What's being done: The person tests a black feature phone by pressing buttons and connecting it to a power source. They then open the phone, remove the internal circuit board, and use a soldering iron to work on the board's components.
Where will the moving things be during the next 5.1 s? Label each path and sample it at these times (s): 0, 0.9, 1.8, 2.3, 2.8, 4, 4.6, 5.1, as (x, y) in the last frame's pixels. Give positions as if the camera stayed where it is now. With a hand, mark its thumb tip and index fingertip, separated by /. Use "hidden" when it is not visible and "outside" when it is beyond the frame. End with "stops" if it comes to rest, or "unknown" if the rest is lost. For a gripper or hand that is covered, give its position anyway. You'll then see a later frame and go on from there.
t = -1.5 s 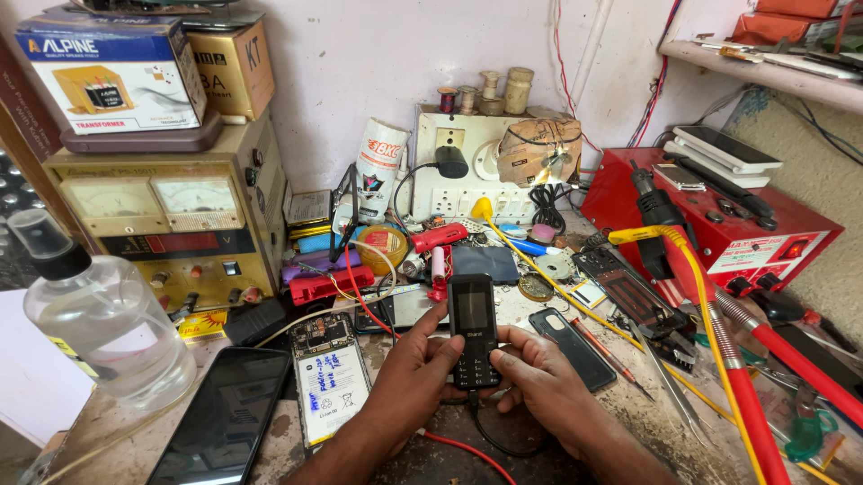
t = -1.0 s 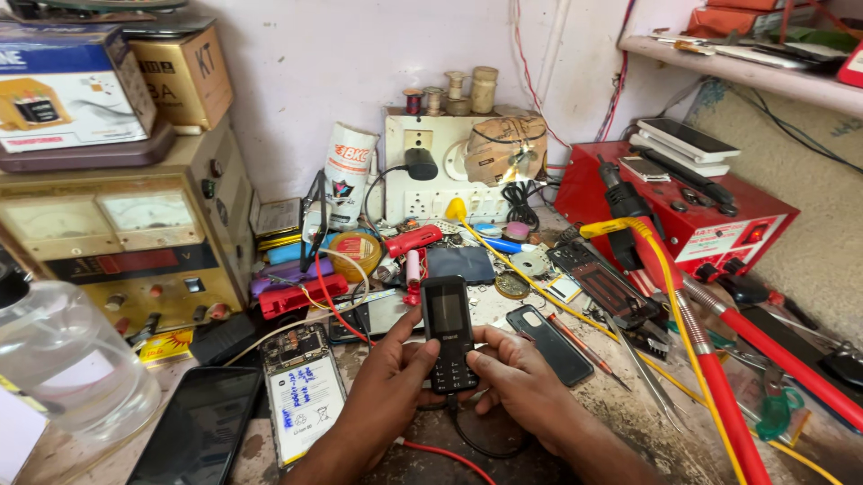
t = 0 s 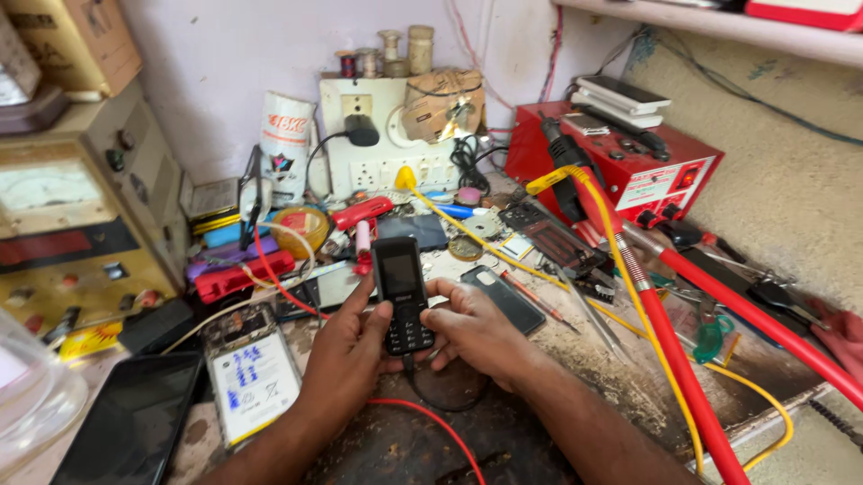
left hand: (388, 305)/(381, 263) (387, 317)/(377, 261) (381, 313)/(384, 273) (380, 314)/(383, 270) (380, 312)/(383, 274) (394, 325)/(380, 271) stops

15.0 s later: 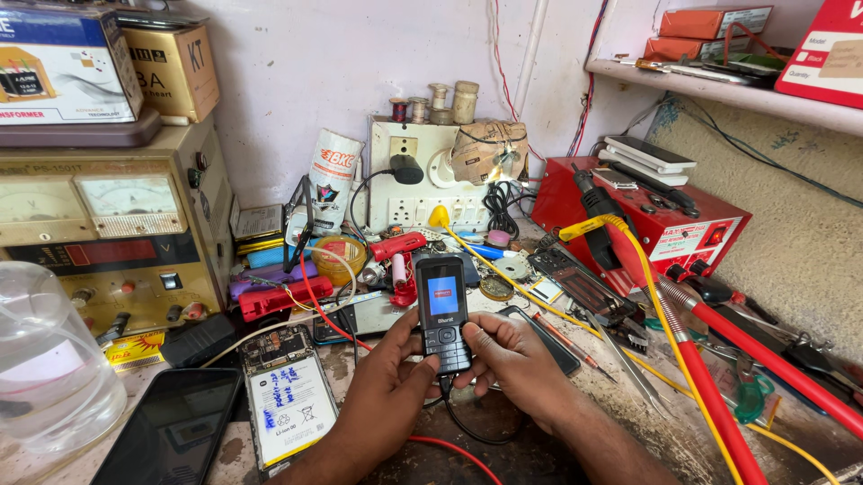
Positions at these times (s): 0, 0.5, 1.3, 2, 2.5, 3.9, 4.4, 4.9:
black feature phone: (444, 315) (444, 315) (444, 315) (444, 315) (392, 306) (428, 359) (437, 404) (420, 375)
black charger with cable: (406, 170) (406, 170) (406, 170) (406, 170) (406, 170) (402, 164) (400, 160) (442, 176)
left hand: (435, 363)/(429, 298) (434, 364)/(428, 298) (432, 364)/(427, 296) (432, 365)/(426, 299) (405, 322)/(399, 311) (433, 350)/(443, 333) (447, 414)/(450, 399) (424, 372)/(407, 345)
right hand: (464, 326)/(444, 342) (464, 326)/(444, 342) (464, 326)/(445, 341) (464, 326)/(446, 342) (454, 347)/(449, 328) (424, 162)/(416, 187) (397, 158)/(404, 172) outside

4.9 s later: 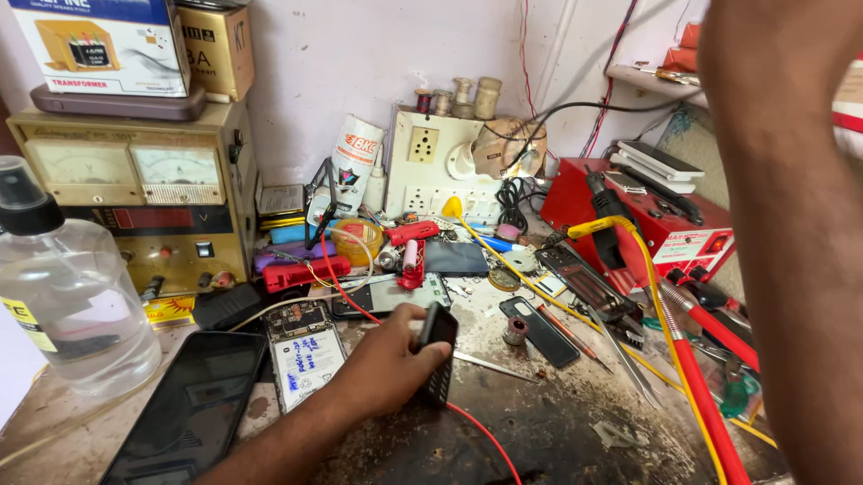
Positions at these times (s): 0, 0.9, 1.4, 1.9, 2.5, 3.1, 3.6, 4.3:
black charger with cable: (474, 170) (643, 243) (482, 328) (469, 322) (460, 324) (454, 339) (451, 333) (445, 346)
metal tweezers: (492, 366) (492, 366) (492, 366) (496, 371) (534, 354) (586, 330) (603, 344) hidden
left hand: (442, 351)/(425, 326) (430, 293)/(421, 289) (482, 347)/(473, 316) (440, 305)/(465, 301) (457, 320)/(466, 313) (450, 311)/(461, 335) (453, 321)/(465, 322) (468, 339)/(460, 340)
right hand: outside/(748, 13) (615, 271)/(637, 228) (511, 378)/(513, 325) (510, 385)/(496, 367) (546, 395)/(527, 359) (562, 343)/(569, 334) (563, 354)/(569, 341) (531, 477)/(530, 469)

